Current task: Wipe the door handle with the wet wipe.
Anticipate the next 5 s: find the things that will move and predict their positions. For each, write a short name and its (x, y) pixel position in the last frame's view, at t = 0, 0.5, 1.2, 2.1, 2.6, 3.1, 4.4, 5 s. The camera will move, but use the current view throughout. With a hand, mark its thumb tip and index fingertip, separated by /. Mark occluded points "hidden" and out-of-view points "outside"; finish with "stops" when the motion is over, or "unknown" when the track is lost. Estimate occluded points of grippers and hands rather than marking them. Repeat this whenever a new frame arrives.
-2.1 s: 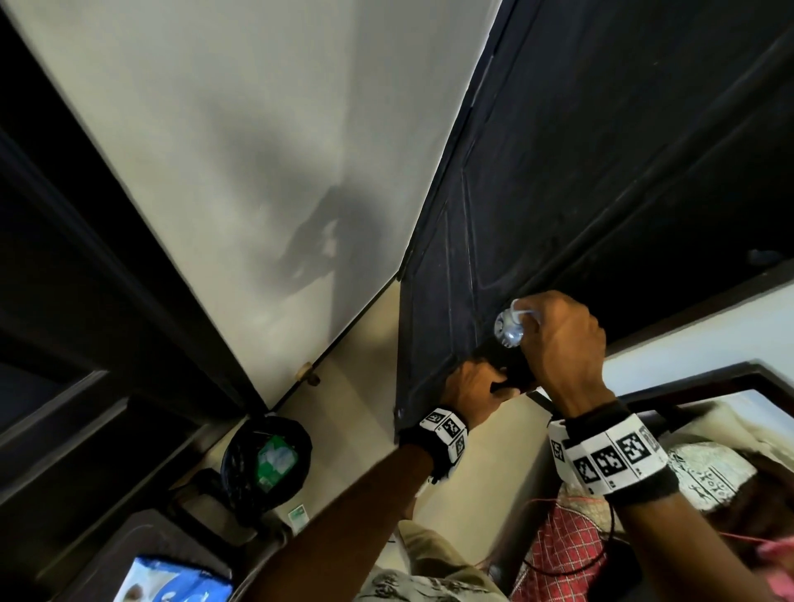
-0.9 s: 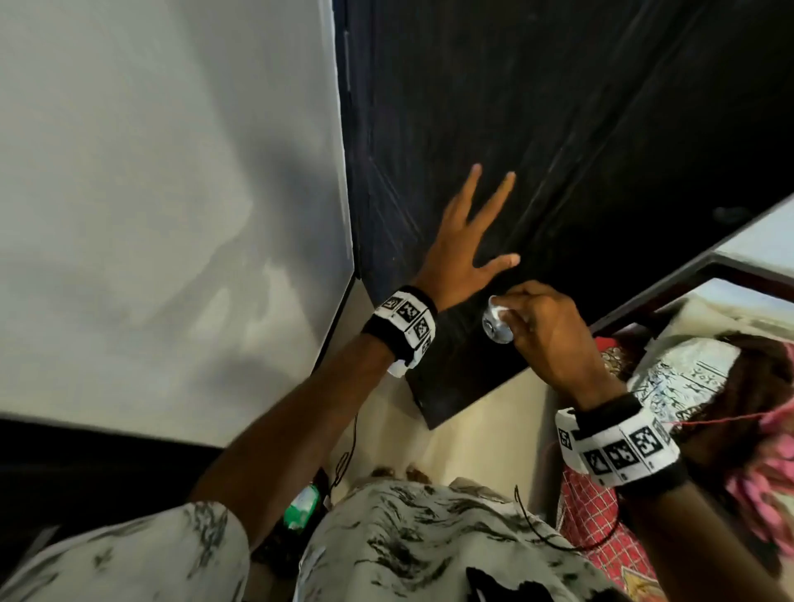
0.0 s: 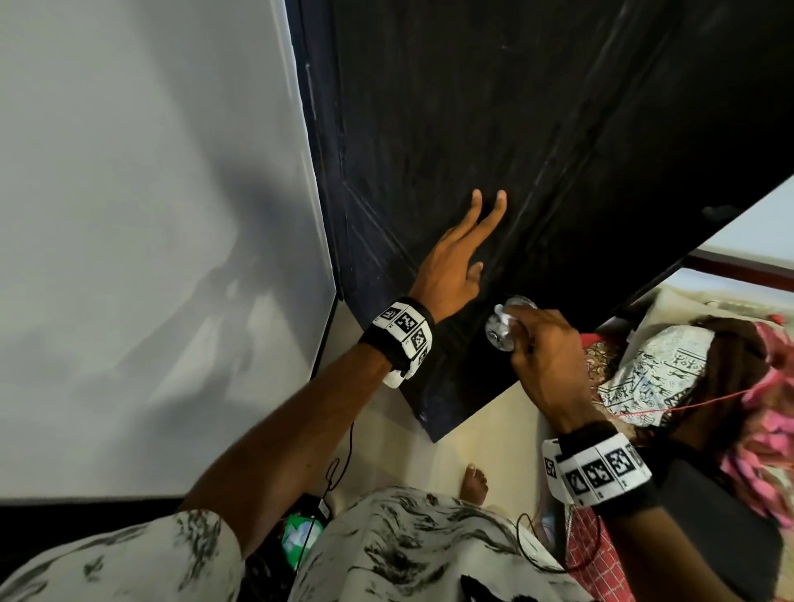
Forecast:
blue-white wet wipe: (502, 315) (511, 319) (494, 322) (498, 320) (522, 327) (522, 350) hidden (513, 313)
right hand: (520, 333)/(504, 306) (527, 352)/(513, 316) (512, 346)/(496, 325) (521, 339)/(505, 325) (526, 349)/(524, 333) (522, 352)/(532, 348) (529, 345)/(523, 310) (525, 344)/(516, 307)

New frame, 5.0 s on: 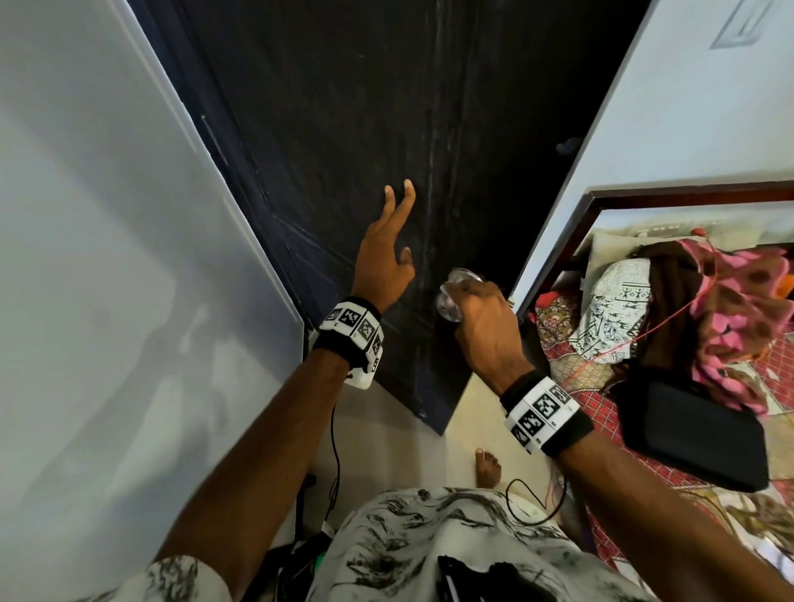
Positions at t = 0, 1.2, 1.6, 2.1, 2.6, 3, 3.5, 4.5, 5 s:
blue-white wet wipe: (447, 292) (444, 325) (445, 319) (453, 312) (443, 300) (442, 304) (449, 312) (455, 342) (451, 333)
left hand: (407, 256)/(407, 184) (407, 256)/(407, 185) (409, 257)/(409, 185) (413, 256)/(408, 186) (414, 257)/(408, 188) (416, 256)/(409, 189) (410, 271)/(406, 208) (414, 279)/(407, 215) (418, 296)/(419, 249)
right hand: (465, 317)/(448, 286) (451, 333)/(454, 318) (451, 329)/(444, 317) (456, 327)/(443, 310) (446, 317)/(438, 300) (443, 317)/(437, 305) (451, 327)/(443, 313) (465, 358)/(464, 341) (464, 340)/(461, 319)

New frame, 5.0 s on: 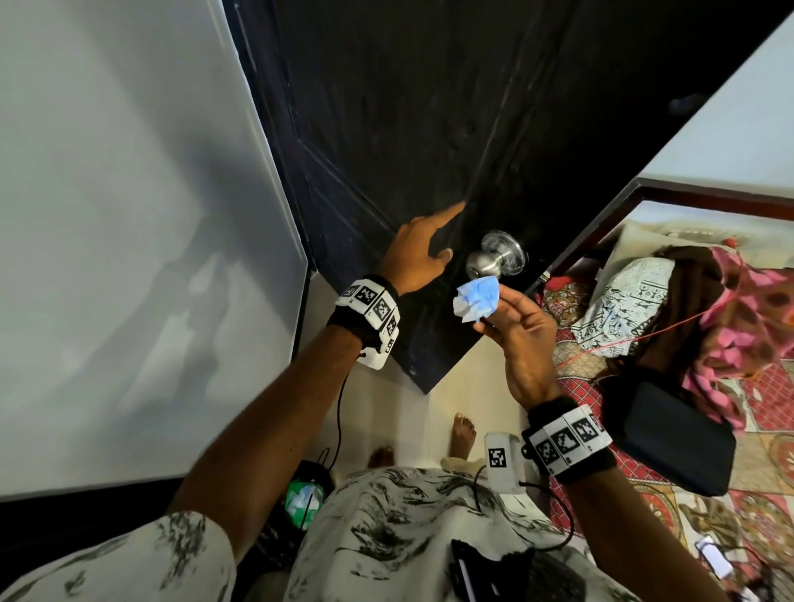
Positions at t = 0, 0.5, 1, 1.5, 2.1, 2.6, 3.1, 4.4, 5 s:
blue-white wet wipe: (476, 298) (456, 308) (453, 305) (455, 272) (477, 253) (488, 258) (472, 253) (481, 289) (485, 287)
left hand: (448, 254)/(459, 203) (436, 287)/(438, 261) (454, 305)/(453, 285) (447, 270)/(448, 261) (473, 251)/(465, 217) (485, 241)/(484, 243) (461, 260)/(474, 266) (472, 288)/(466, 301) (462, 255)/(465, 256)
right hand: (489, 308)/(489, 286) (465, 307)/(472, 272) (467, 299)/(470, 270) (483, 299)/(480, 291) (509, 320)/(499, 313) (497, 316)/(489, 305) (497, 318)/(490, 309) (495, 295)/(486, 280) (487, 290)/(488, 271)

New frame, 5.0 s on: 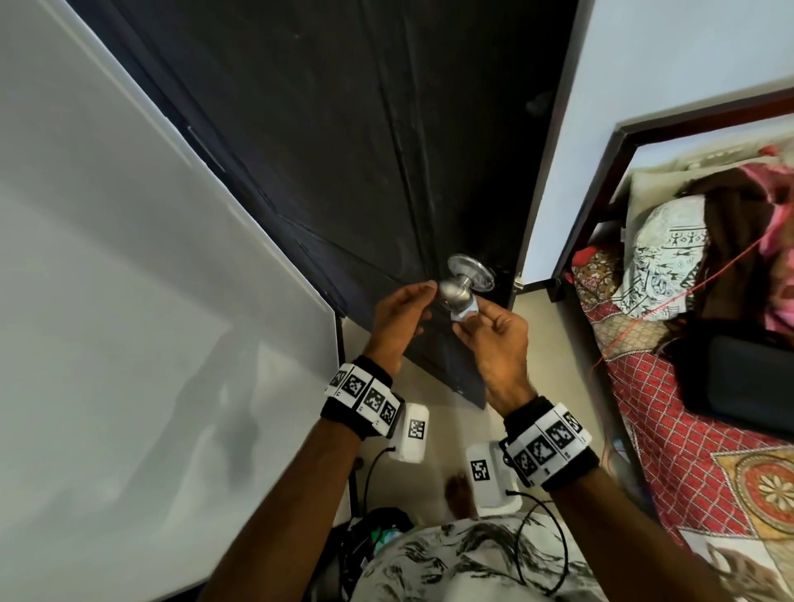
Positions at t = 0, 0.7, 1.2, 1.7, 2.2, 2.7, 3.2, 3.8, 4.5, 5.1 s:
blue-white wet wipe: (464, 310) (470, 303) (463, 303) (447, 296) (466, 315) (467, 298) (442, 287) (448, 276) (447, 271) (473, 275)
left hand: (431, 286)/(434, 286) (438, 281)/(445, 285) (434, 290)/(440, 290) (429, 292)/(437, 290) (427, 289)/(436, 291) (432, 287)/(439, 288) (434, 295)/(432, 293) (439, 282)/(449, 273) (449, 275)/(450, 279) (464, 273)/(467, 270)
right hand: (467, 313)/(462, 293) (479, 308)/(473, 286) (461, 314)/(460, 280) (441, 304)/(448, 282) (473, 318)/(459, 303) (473, 304)/(472, 290) (465, 310)/(454, 304) (459, 305)/(445, 297) (460, 306)/(446, 304) (478, 311)/(467, 309)

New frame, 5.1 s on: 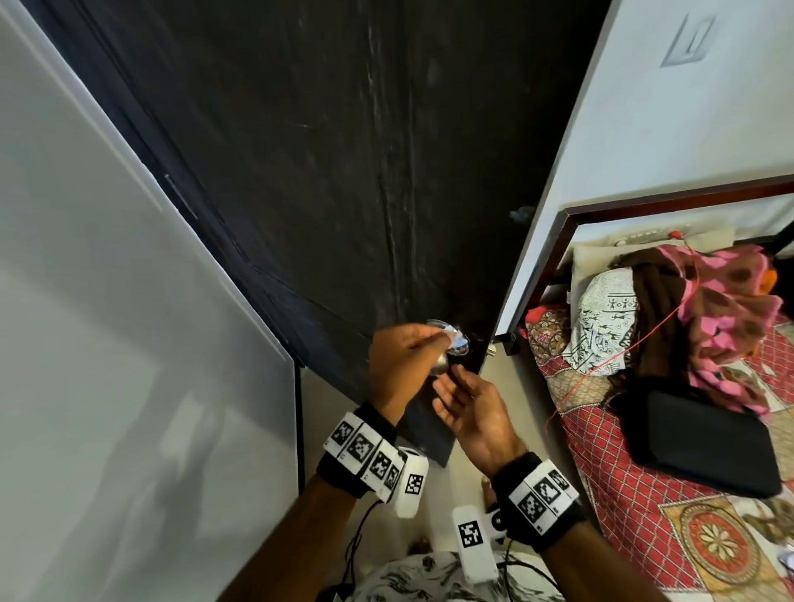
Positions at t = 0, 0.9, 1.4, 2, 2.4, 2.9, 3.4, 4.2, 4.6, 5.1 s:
blue-white wet wipe: (455, 338) (463, 373) (460, 355) (444, 339) (455, 352) (468, 366) (460, 331) (463, 349) (465, 358) (479, 337)
left hand: (447, 336)/(449, 332) (435, 354)/(426, 335) (438, 351)/(436, 342) (438, 352)/(436, 345) (439, 349)/(436, 342) stops
right hand: (456, 370)/(446, 368) (470, 374)/(460, 370) (469, 360)/(466, 349) (469, 358)/(446, 337) (486, 372)/(459, 347) (482, 380)/(471, 367) (468, 353)/(464, 331) (460, 358)/(461, 350) (464, 369)/(469, 356) (478, 352)/(481, 333)

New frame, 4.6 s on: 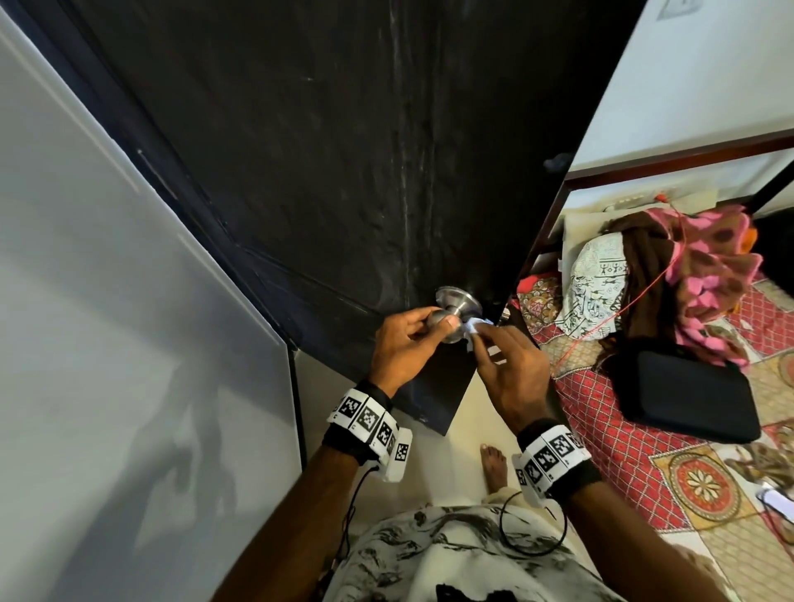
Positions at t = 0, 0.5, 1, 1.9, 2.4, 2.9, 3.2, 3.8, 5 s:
blue-white wet wipe: (476, 326) (491, 304) (479, 313) (473, 318) (462, 323) (467, 323) (437, 310) (428, 291) (461, 280)
left hand: (452, 320)/(451, 311) (453, 319)/(453, 310) (452, 320)/(453, 310) (456, 316)/(451, 308) (440, 338)/(445, 339) (457, 342)/(454, 331) (444, 332)/(447, 320) (434, 297)/(433, 294) (470, 288)/(461, 282)
right hand: (477, 338)/(480, 325) (491, 320)/(494, 301) (484, 321)/(488, 310) (472, 326)/(473, 325) (462, 337)/(459, 323) (497, 353)/(482, 346) (501, 346)/(503, 337) (488, 336)/(497, 334) (488, 332)/(499, 332)

